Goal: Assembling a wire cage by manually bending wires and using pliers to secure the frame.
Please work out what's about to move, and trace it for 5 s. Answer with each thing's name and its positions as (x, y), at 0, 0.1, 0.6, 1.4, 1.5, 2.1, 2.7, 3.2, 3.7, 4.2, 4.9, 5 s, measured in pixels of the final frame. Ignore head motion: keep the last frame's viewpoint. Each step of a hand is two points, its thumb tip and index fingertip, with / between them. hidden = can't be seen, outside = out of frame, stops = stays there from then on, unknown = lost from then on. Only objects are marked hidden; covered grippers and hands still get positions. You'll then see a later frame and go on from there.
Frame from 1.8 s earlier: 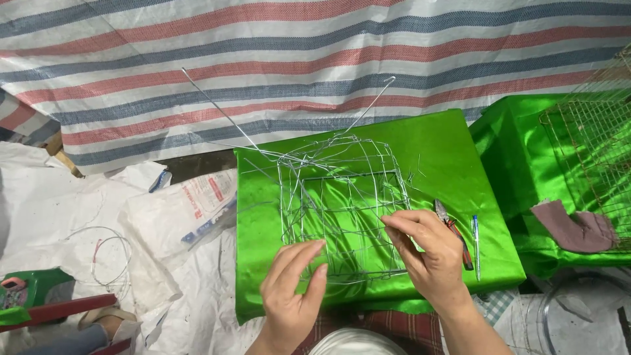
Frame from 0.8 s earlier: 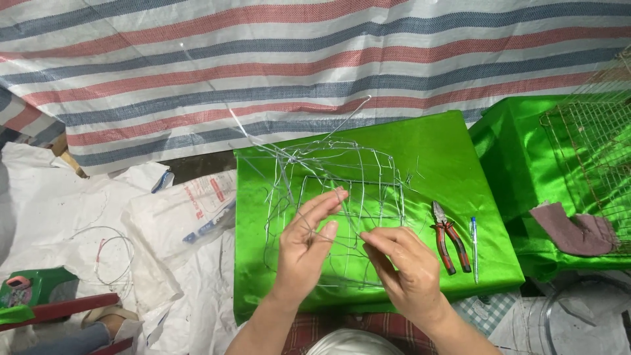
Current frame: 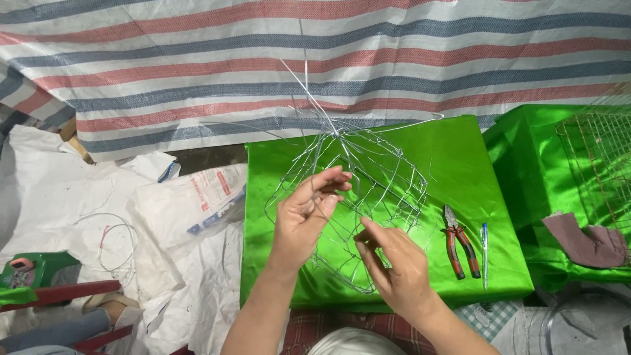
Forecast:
silver wire cage frame: (347, 202) (347, 203) (335, 207) (329, 204) (329, 204) (334, 204) (339, 202) (342, 201) (342, 198) (344, 200) (339, 206) (339, 205)
left hand: (337, 200)/(340, 171) (337, 198)/(339, 167) (314, 213)/(296, 182) (325, 202)/(300, 168) (326, 204)/(298, 167) (357, 259)/(330, 228) (353, 246)/(324, 219) (353, 244)/(339, 226) (355, 247)/(343, 229) (374, 257)/(358, 231) (344, 201)/(326, 181) (339, 198)/(324, 178)
right hand: (360, 245)/(366, 222) (363, 243)/(369, 218) (350, 206)/(355, 181) (343, 209)/(342, 178) (344, 209)/(343, 177) (370, 216)/(355, 198) (376, 213)/(349, 197) (376, 216)/(362, 199) (394, 178)/(381, 160) (393, 189)/(389, 175) (395, 189)/(386, 182) (395, 190)/(385, 183)

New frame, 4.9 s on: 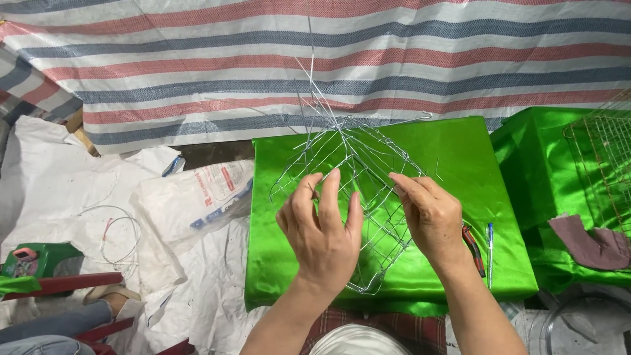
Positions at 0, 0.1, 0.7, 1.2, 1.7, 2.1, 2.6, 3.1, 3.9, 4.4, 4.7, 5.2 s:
silver wire cage frame: (347, 199) (347, 199) (348, 200) (353, 197) (355, 197) (355, 198) (354, 196) (351, 199) (346, 204) (359, 216) (359, 216) (346, 206)
left hand: (352, 194)/(338, 172) (348, 191)/(335, 169) (334, 194)/(337, 177) (346, 206)/(345, 192) (349, 239)/(323, 215) (369, 253)/(345, 225) (367, 244)/(350, 221) (368, 249)/(354, 228) (277, 207)/(266, 182) (287, 253)/(291, 235) (286, 263)/(286, 238) (290, 263)/(286, 238)
right hand: (402, 185)/(393, 178) (402, 186)/(393, 178) (402, 195)/(394, 187) (399, 203)/(399, 187) (429, 196)/(426, 173) (429, 199)/(402, 172) (428, 196)/(404, 174) (425, 199)/(407, 180) (415, 200)/(406, 174) (422, 184)/(405, 161) (429, 190)/(412, 166) (433, 279)/(438, 251)

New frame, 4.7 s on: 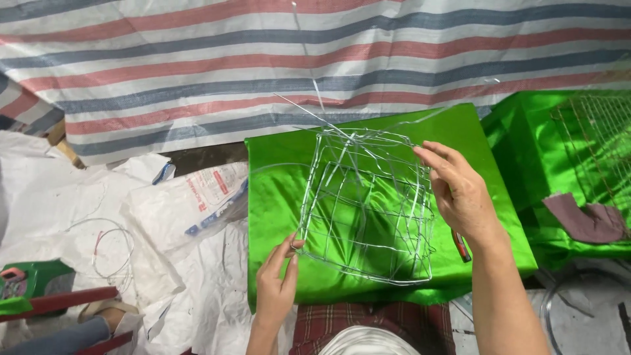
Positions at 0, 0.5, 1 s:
silver wire cage frame: (367, 205) (350, 198) (337, 197)
left hand: (296, 259)/(294, 233) (298, 259)/(292, 234) (299, 263)/(303, 254)
right hand: (436, 174)/(418, 150) (442, 264)/(444, 236) (406, 266)/(417, 237)

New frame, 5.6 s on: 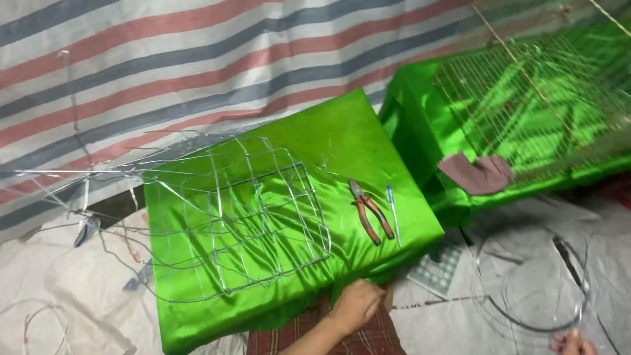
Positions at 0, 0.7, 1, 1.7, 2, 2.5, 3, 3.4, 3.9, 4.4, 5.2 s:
coil of silver wire: (534, 281) (533, 310) (532, 314) (540, 306) (548, 308) (538, 293) (554, 318) (531, 323) (510, 316) (506, 318) (263, 322)
left hand: (379, 297)/(381, 297) (373, 320)/(381, 310) (389, 334)/(392, 298) (384, 320)/(392, 316) (380, 318)/(386, 314) (380, 318)/(387, 313) (409, 324)/(415, 318) (424, 316)/(430, 308) (381, 292)/(390, 291) (308, 307)/(314, 298) (259, 330)/(258, 322)
right hand: (579, 331)/(561, 343) (433, 296)/(421, 289) (412, 272)/(408, 267) (537, 354)/(537, 350) (622, 332)/(594, 329) (591, 287)/(582, 287) (431, 304)/(424, 304) (407, 332)/(397, 322) (553, 349)/(525, 338) (533, 344)/(564, 344) (358, 216)/(378, 205)

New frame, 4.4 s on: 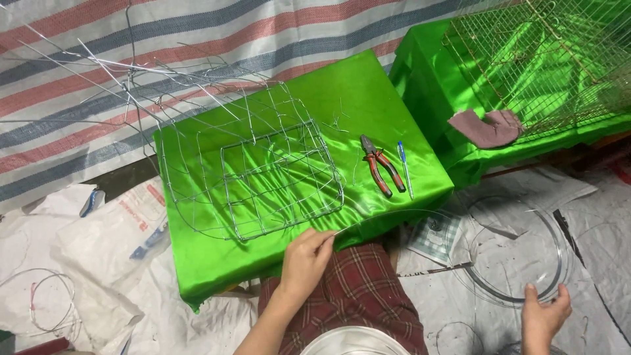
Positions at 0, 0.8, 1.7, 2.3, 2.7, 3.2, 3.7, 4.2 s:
red-and-black pliers: (378, 163) (374, 155) (406, 155) (368, 228) (374, 222) (369, 229) (362, 230) (365, 223)
coil of silver wire: (513, 250) (291, 248) (283, 242) (303, 231) (314, 231) (332, 245) (330, 235) (318, 217)
left hand: (331, 240)/(336, 233) (288, 256)/(287, 249) (278, 250)/(279, 248) (271, 239)/(274, 238) (290, 243)/(291, 239) (311, 254)/(306, 265) (313, 238)/(309, 252) (295, 221)/(300, 224)
right hand: (533, 285)/(562, 284) (372, 168)/(390, 158) (405, 167)/(411, 144) (354, 235)/(361, 222) (355, 221)/(367, 211) (352, 233)/(359, 221) (346, 230)/(354, 218) (348, 220)/(355, 209)

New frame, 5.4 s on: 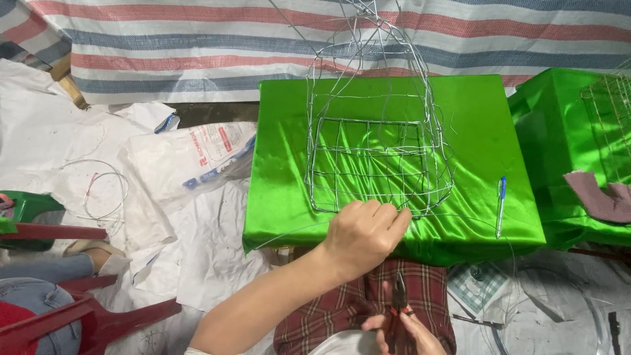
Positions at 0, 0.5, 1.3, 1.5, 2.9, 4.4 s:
red-and-black pliers: (399, 311) (431, 286) (509, 232) (512, 233) (439, 260) (459, 258)
coil of silver wire: (414, 216) (414, 217) (451, 209) (453, 209) (446, 203) (443, 207)
left hand: (401, 208)/(406, 212) (401, 211)/(404, 216) (442, 211)/(443, 205) (445, 206)/(446, 203) (437, 199)/(434, 201) (429, 201)/(436, 203)
right hand: (402, 316)/(386, 289) (422, 295)/(409, 272) (480, 222)/(494, 211) (482, 222)/(496, 211) (438, 263)/(412, 258) (478, 273)/(450, 248)

